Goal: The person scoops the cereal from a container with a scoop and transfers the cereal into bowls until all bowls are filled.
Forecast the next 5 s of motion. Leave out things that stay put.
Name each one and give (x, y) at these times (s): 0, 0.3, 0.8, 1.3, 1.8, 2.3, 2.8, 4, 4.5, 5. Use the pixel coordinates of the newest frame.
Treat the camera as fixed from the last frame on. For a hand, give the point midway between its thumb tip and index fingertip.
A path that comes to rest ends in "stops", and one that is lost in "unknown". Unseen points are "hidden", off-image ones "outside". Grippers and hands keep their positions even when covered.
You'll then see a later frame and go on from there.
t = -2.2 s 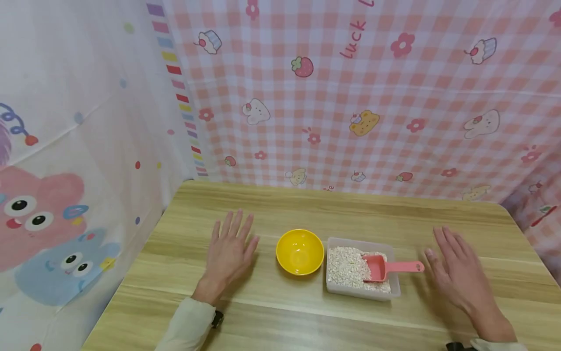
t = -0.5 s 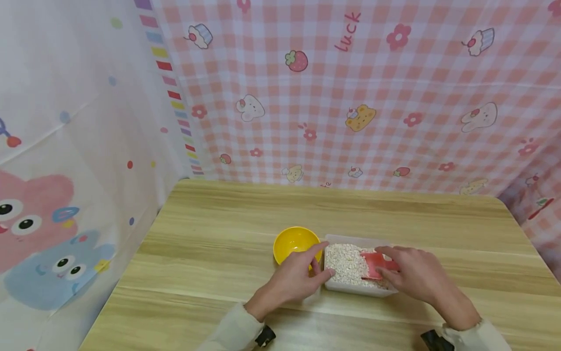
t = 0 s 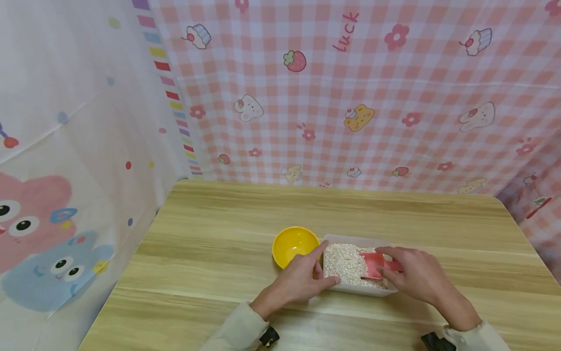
pink plastic scoop: (377, 264) (376, 264) (372, 265) (374, 264) (374, 263) (374, 261) (372, 259) (347, 241) (334, 239) (325, 240)
right hand: (370, 257) (370, 257) (366, 258) (371, 257) (372, 257) (373, 254) (372, 252) (346, 236) (332, 233) (323, 232)

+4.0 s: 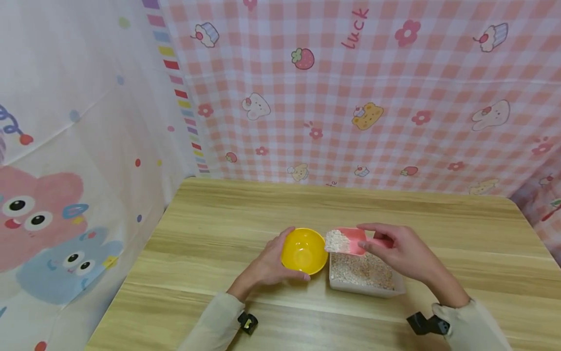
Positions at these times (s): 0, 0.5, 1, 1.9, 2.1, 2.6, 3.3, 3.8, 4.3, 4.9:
pink plastic scoop: (354, 241) (341, 238) (332, 240) (323, 240) (331, 241) (371, 247) (381, 260) (381, 263) (382, 267) (381, 271)
left hand: (299, 247) (301, 248) (301, 249) (301, 248) (301, 249) (302, 249) (303, 239) (319, 242) (330, 251) (333, 253)
right hand: (353, 235) (339, 232) (330, 232) (323, 236) (332, 238) (371, 241) (382, 254) (381, 256) (381, 260) (380, 264)

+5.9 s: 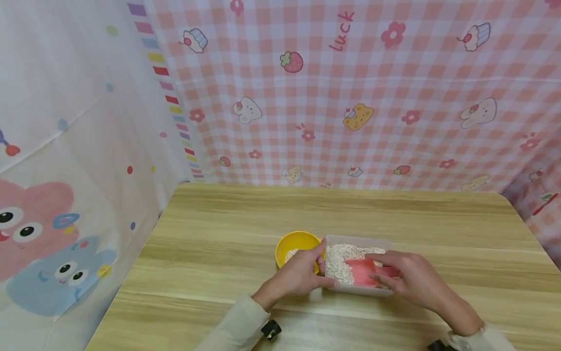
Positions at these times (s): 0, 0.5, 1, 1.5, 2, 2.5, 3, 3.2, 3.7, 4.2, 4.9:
left hand: (329, 256) (329, 255) (329, 256) (329, 255) (329, 255) (327, 253) (310, 247) (304, 244) (289, 241) (288, 241) (295, 248)
right hand: (363, 265) (351, 262) (355, 262) (356, 260) (358, 259) stops

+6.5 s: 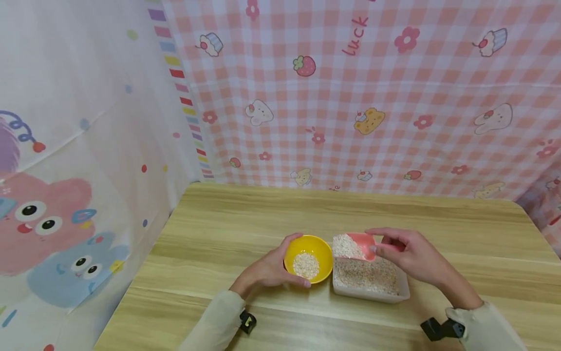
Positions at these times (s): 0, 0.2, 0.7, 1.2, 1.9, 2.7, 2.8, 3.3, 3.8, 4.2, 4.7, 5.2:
pink plastic scoop: (362, 247) (358, 243) (350, 239) (344, 236) (336, 240) (330, 247) (329, 247) (338, 249) (374, 254) (384, 261) (387, 261) (390, 261)
left hand: (304, 253) (304, 252) (304, 252) (304, 253) (305, 252) (304, 253) (305, 252) (304, 253) (305, 254) (306, 254) (305, 252) (309, 242)
right hand: (363, 240) (359, 237) (352, 233) (344, 230) (335, 232) (326, 241) (324, 242) (334, 244) (374, 247) (381, 254) (385, 255) (386, 253)

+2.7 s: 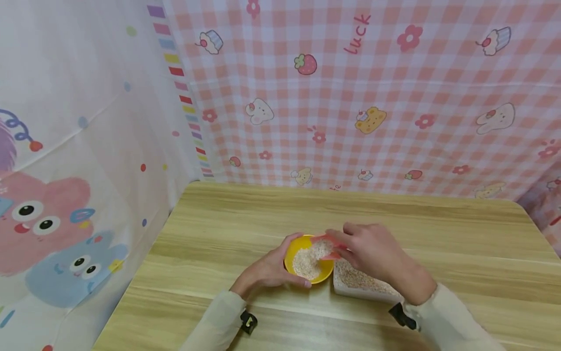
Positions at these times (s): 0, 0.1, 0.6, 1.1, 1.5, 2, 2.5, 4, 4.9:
pink plastic scoop: (330, 247) (330, 247) (339, 249) (375, 254) (385, 261) (388, 262) (391, 261) (378, 270) (370, 270)
left hand: (305, 252) (305, 252) (305, 253) (305, 254) (306, 253) (305, 252) (309, 242) (340, 256) (340, 257)
right hand: (327, 241) (325, 242) (335, 244) (375, 247) (382, 254) (386, 255) (387, 253) (373, 261) (366, 261)

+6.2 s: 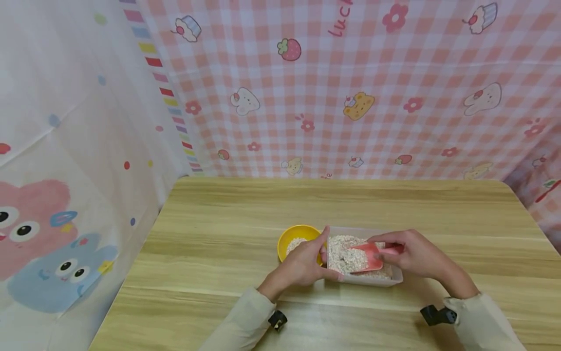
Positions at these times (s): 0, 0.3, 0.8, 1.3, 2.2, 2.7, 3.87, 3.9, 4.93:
pink plastic scoop: (370, 256) (371, 254) (371, 250) (369, 248) (366, 247) (366, 247) (353, 238) (352, 238) (328, 241)
left hand: (331, 246) (332, 246) (332, 246) (325, 244) (297, 237) (296, 245) stops
right hand: (365, 247) (367, 245) (369, 241) (368, 239) (366, 238) (365, 238) (352, 231) (351, 230) (326, 231)

